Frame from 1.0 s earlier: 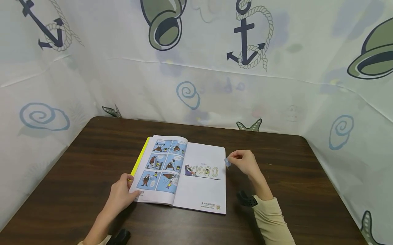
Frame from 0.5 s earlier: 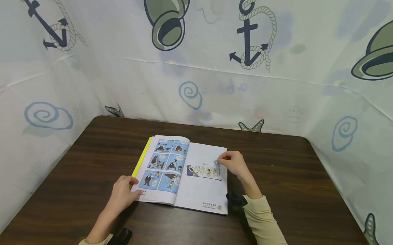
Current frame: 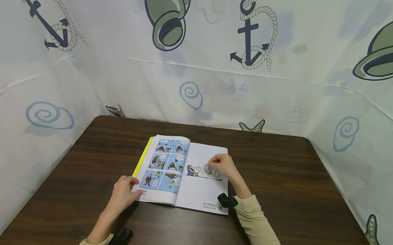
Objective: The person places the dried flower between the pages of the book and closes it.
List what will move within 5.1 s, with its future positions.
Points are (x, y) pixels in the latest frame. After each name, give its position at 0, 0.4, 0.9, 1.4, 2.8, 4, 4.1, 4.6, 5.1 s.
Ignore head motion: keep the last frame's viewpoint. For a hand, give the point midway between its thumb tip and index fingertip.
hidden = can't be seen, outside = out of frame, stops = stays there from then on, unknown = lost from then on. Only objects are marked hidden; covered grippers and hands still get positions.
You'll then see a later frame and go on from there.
comic book with yellow cover: (183, 175) (183, 175) (183, 175) (183, 175) (184, 174) (185, 171) (186, 171) (197, 172) (204, 171)
left hand: (135, 189) (135, 189) (136, 188) (135, 189) (138, 191) (149, 187) (152, 187) (175, 187) (196, 192)
right hand: (204, 164) (202, 166) (202, 167) (202, 166) (219, 158) (223, 161) (224, 161) (227, 161) (230, 162)

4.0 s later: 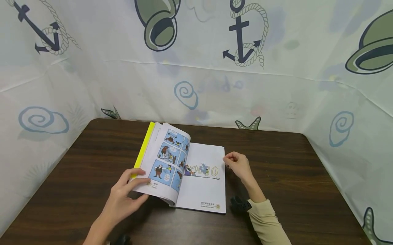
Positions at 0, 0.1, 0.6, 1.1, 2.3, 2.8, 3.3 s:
comic book with yellow cover: (181, 171) (181, 170) (192, 171) (200, 169) (200, 170) (202, 170) (200, 175)
left hand: (145, 187) (147, 187) (171, 187) (192, 190) (214, 204) (204, 184) (169, 159)

